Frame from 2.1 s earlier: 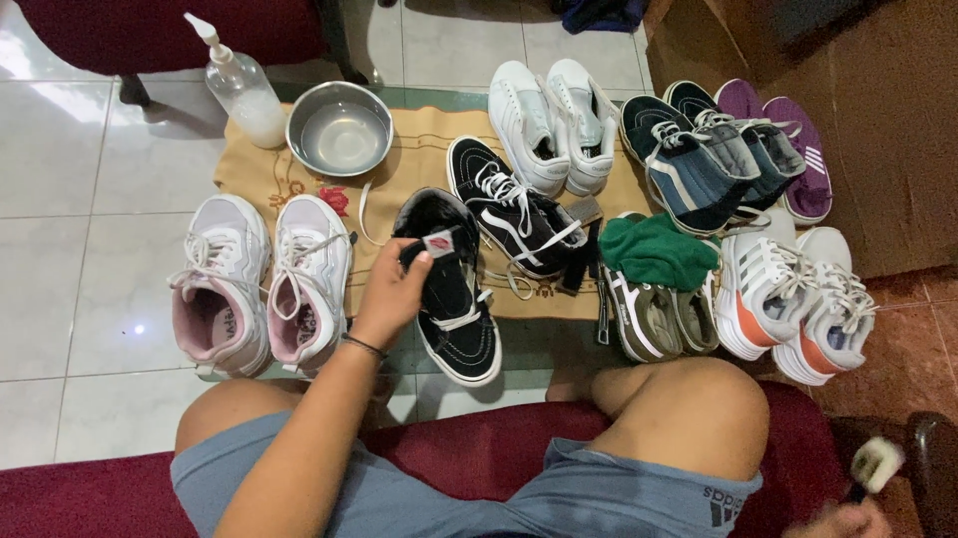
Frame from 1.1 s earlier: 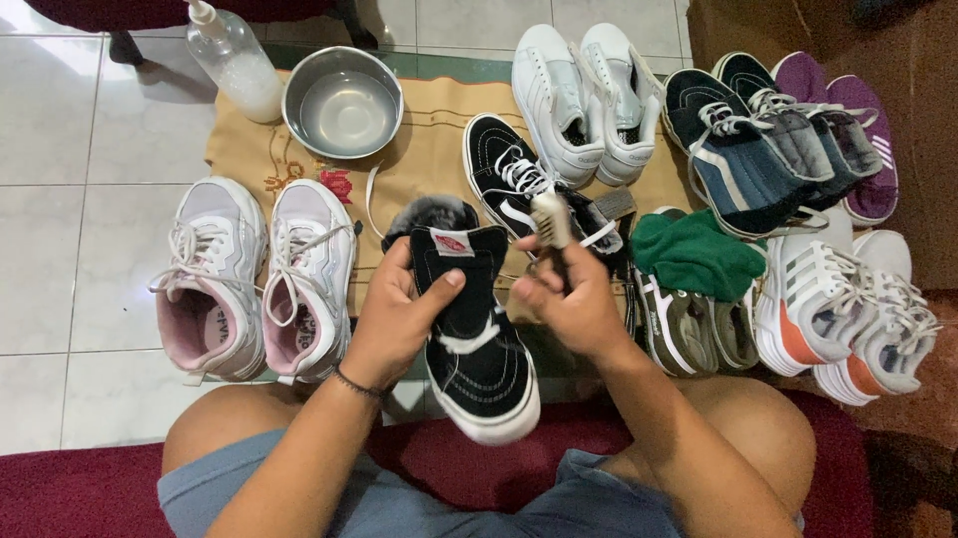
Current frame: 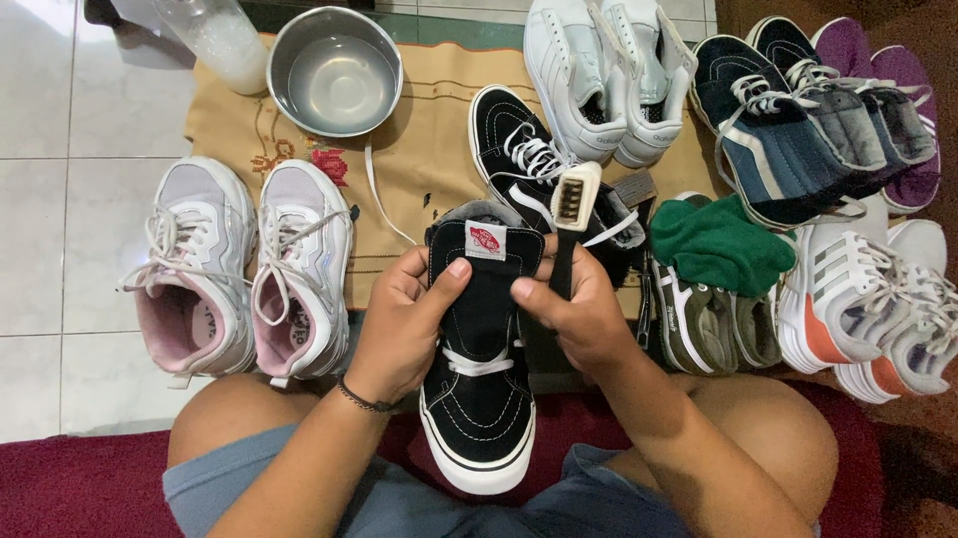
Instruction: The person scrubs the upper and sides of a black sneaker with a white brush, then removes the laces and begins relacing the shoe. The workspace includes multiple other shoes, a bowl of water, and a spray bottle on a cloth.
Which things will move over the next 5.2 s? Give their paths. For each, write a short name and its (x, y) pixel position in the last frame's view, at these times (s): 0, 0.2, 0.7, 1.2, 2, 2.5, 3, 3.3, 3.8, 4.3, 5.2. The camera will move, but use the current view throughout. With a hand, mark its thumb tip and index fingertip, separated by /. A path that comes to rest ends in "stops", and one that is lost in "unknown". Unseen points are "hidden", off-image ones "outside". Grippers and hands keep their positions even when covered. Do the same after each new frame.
black high-top sneaker with white sole: (479, 341) (479, 339) (489, 332) (459, 330) (459, 331) (457, 331) (455, 327) (453, 327) (446, 329) (442, 326) (435, 321)
white shoe brush with black handle: (573, 209) (554, 217) (577, 211) (596, 220) (486, 326) (555, 245) (471, 328) (460, 360) (503, 281) (495, 279) (429, 355)
left hand: (464, 261)/(467, 258) (463, 260)/(467, 255) (485, 280)/(471, 248) (454, 252)/(442, 251) (449, 239)/(453, 251) (438, 240)/(445, 252) (434, 231)/(443, 239) (437, 238)/(442, 244) (437, 235)/(442, 240) (434, 231)/(438, 237) (426, 229)/(429, 238)
right hand: (513, 279)/(514, 251) (499, 284)/(504, 262) (510, 267)/(520, 252) (619, 244)/(540, 258) (510, 326)/(518, 309) (583, 262)/(588, 251) (508, 346)/(496, 325) (498, 366)/(488, 354) (535, 309)/(532, 286) (523, 304)/(521, 285) (461, 371)/(456, 353)

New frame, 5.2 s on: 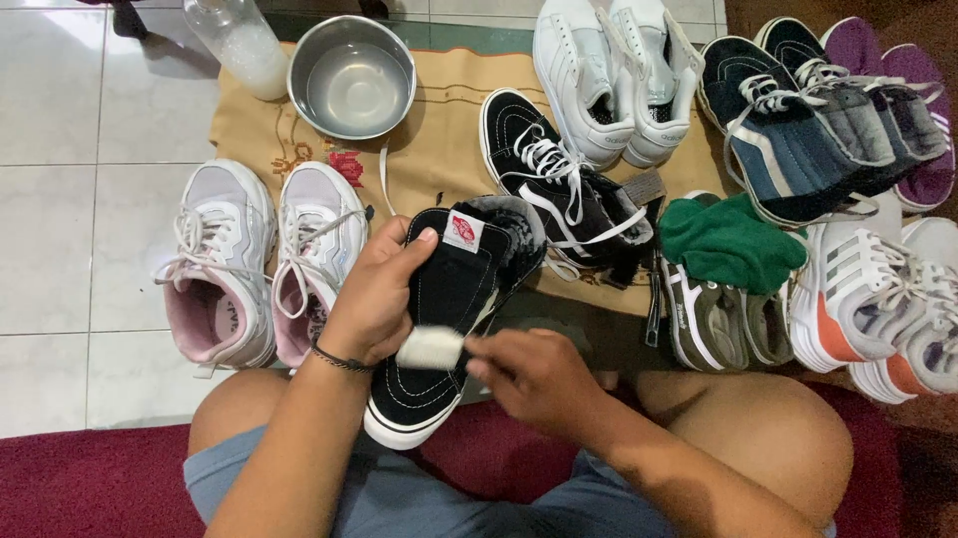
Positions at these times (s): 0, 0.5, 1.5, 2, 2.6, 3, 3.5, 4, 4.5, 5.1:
black high-top sneaker with white sole: (448, 315) (448, 315) (453, 318) (455, 319) (468, 334) (476, 331) (476, 330) (458, 310) (490, 284) (540, 283)
white shoe brush with black handle: (442, 348) (457, 331) (446, 381) (465, 341) (503, 281) (477, 337) (484, 306) (550, 262) (615, 204) (679, 153)
left hand: (438, 227)/(441, 235) (436, 227)/(438, 235) (445, 234)/(445, 241) (448, 235)/(448, 243) (464, 257)/(470, 265) (466, 260)/(474, 260) (445, 248)/(457, 255) (362, 251)/(382, 226) (385, 287)/(392, 272) (506, 333)/(472, 323)
right hand: (472, 363)/(467, 346) (494, 333)/(487, 316) (476, 374)/(446, 318) (493, 351)/(476, 283) (542, 312)/(532, 278) (515, 360)/(503, 339) (527, 328)/(519, 304) (521, 324)/(539, 307) (584, 296)/(604, 263) (621, 237)/(663, 206)

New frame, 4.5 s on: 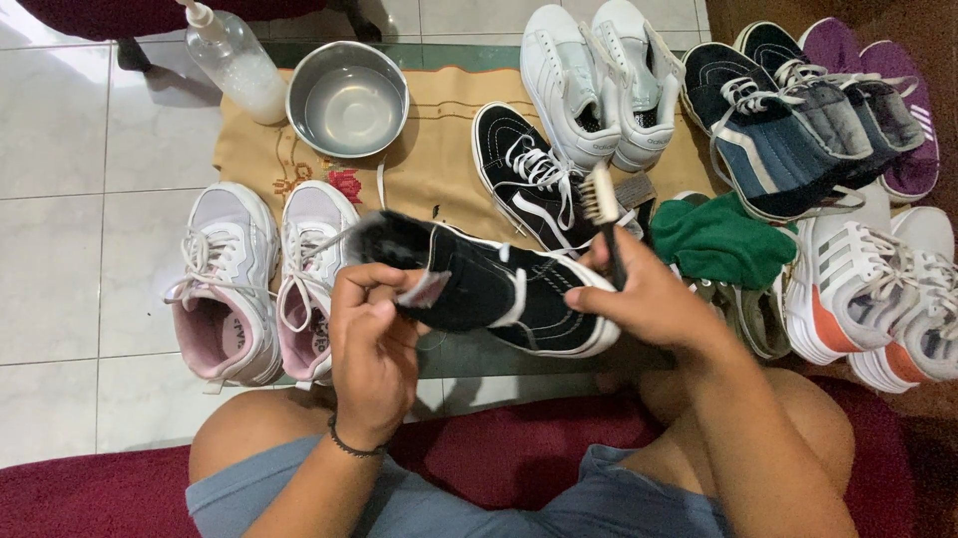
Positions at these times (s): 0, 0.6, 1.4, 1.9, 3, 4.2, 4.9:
black high-top sneaker with white sole: (486, 287) (535, 285) (532, 282) (538, 272) (533, 267) (515, 256) (511, 265)
white shoe brush with black handle: (605, 206) (663, 155) (676, 194) (544, 295) (537, 302) (541, 274) (551, 273)
left hand: (384, 292)/(391, 278) (504, 336)/(471, 327) (525, 334)/(524, 283) (510, 322)/(515, 267) (508, 308)/(511, 255) (484, 291)/(493, 240) (481, 296)/(490, 249)
right hand: (579, 296)/(597, 264) (612, 237)/(651, 206) (671, 223)/(682, 222) (572, 306)/(572, 294) (564, 317)/(564, 302) (564, 290)/(567, 278) (580, 296)/(597, 289)

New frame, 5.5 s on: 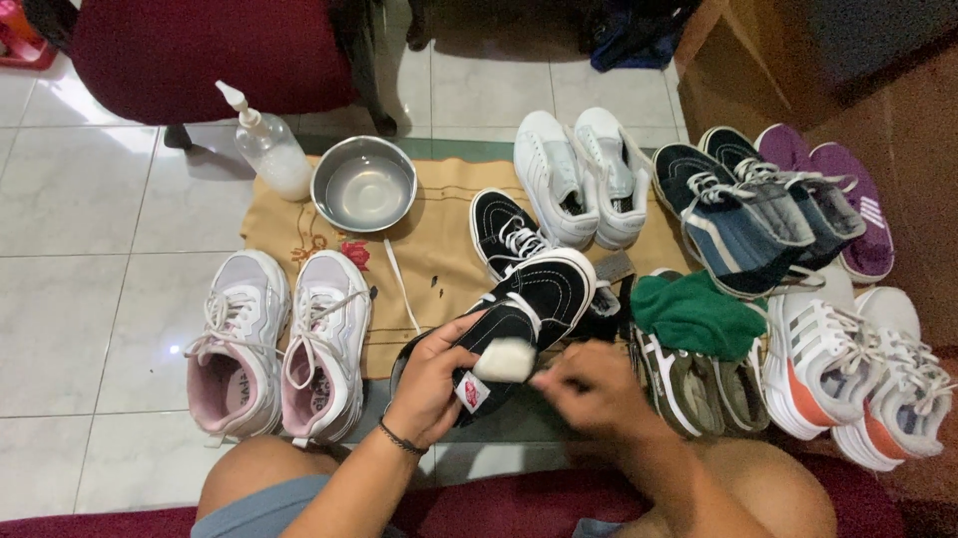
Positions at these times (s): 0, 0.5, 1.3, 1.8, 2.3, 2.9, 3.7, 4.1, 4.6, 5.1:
white shoe brush with black handle: (515, 360) (543, 312) (488, 407) (497, 389) (517, 357) (556, 325) (541, 346) (510, 381) (508, 351) (514, 326)
left hand: (476, 360)/(487, 317) (472, 357)/(482, 314) (462, 340)/(481, 309) (448, 334)/(481, 307) (478, 350)/(476, 321) (483, 356)/(486, 331) (456, 342)/(481, 329) (457, 344)/(481, 332) (504, 371)/(499, 341) (502, 375)/(503, 344)
right hand: (534, 377)/(550, 383) (562, 335)/(580, 335) (510, 413)/(494, 353) (518, 399)/(509, 333) (542, 377)/(532, 346) (580, 319)/(593, 320) (564, 336)/(573, 331) (526, 369)/(538, 359) (536, 354)/(545, 345) (541, 339)/(550, 334)

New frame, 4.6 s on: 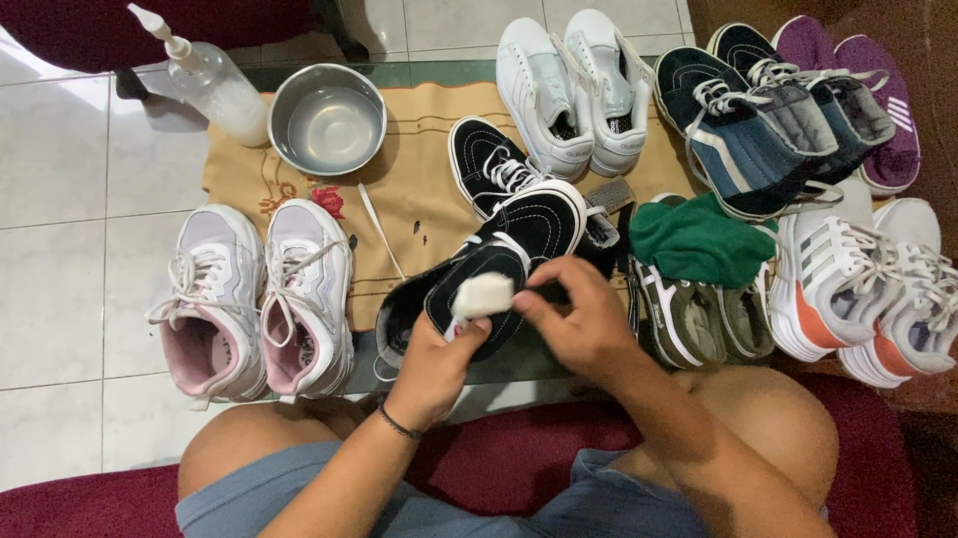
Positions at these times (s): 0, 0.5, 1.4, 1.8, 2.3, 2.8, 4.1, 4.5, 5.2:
white shoe brush with black handle: (494, 296) (499, 269) (525, 249) (506, 276) (501, 268) (484, 292) (486, 304) (510, 270) (520, 254)
left hand: (491, 317)/(485, 286) (490, 321)/(490, 289) (474, 316)/(467, 291) (471, 320)/(465, 299) (482, 328)/(475, 309) (474, 334)/(466, 306) (442, 303)/(471, 292) (442, 303)/(461, 285) (442, 305)/(463, 284)
right hand: (524, 297)/(534, 286) (529, 281)/(539, 274) (556, 267)/(557, 268) (544, 290)/(542, 287) (534, 280)/(540, 273) (512, 304)/(524, 295) (512, 309)/(523, 300) (536, 283)/(547, 282) (548, 270)/(565, 263)

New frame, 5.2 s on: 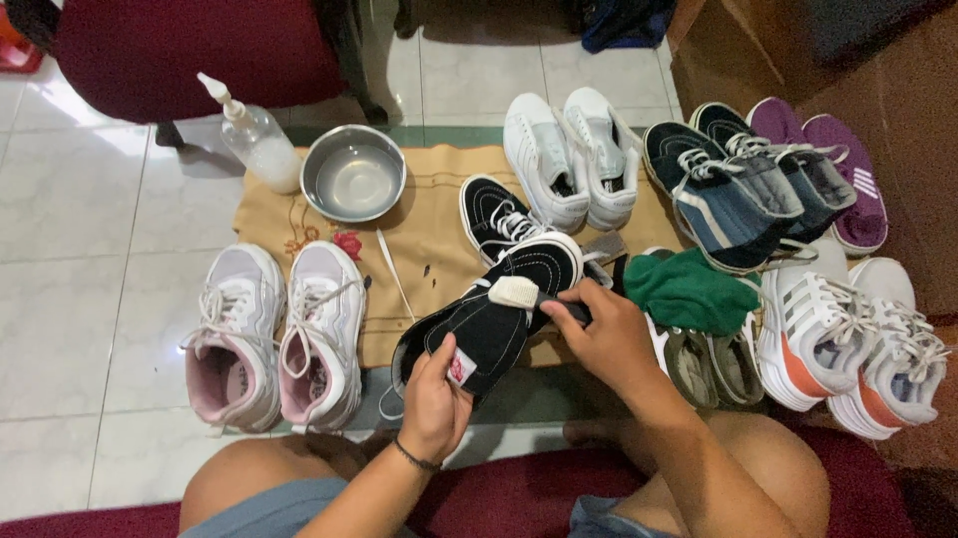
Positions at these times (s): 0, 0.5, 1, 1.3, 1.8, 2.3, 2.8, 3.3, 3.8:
white shoe brush with black handle: (524, 294) (501, 337) (519, 294) (521, 308) (546, 335) (535, 335) (523, 323) (493, 316) (495, 319)
left hand: (451, 339)/(470, 321) (450, 338)/(466, 320) (449, 335)/(467, 316) (451, 341)/(469, 322) (493, 341)/(485, 318) (482, 348)/(480, 328) (472, 356)/(476, 332) (445, 334)/(473, 319) (432, 326)/(471, 311)
right hand: (549, 309)/(565, 303) (527, 342)/(537, 334) (540, 307)/(555, 302) (544, 316)/(554, 314) (566, 296)/(577, 323) (561, 286)/(570, 314) (550, 293)/(563, 319) (524, 343)/(511, 324) (532, 339)/(514, 321)

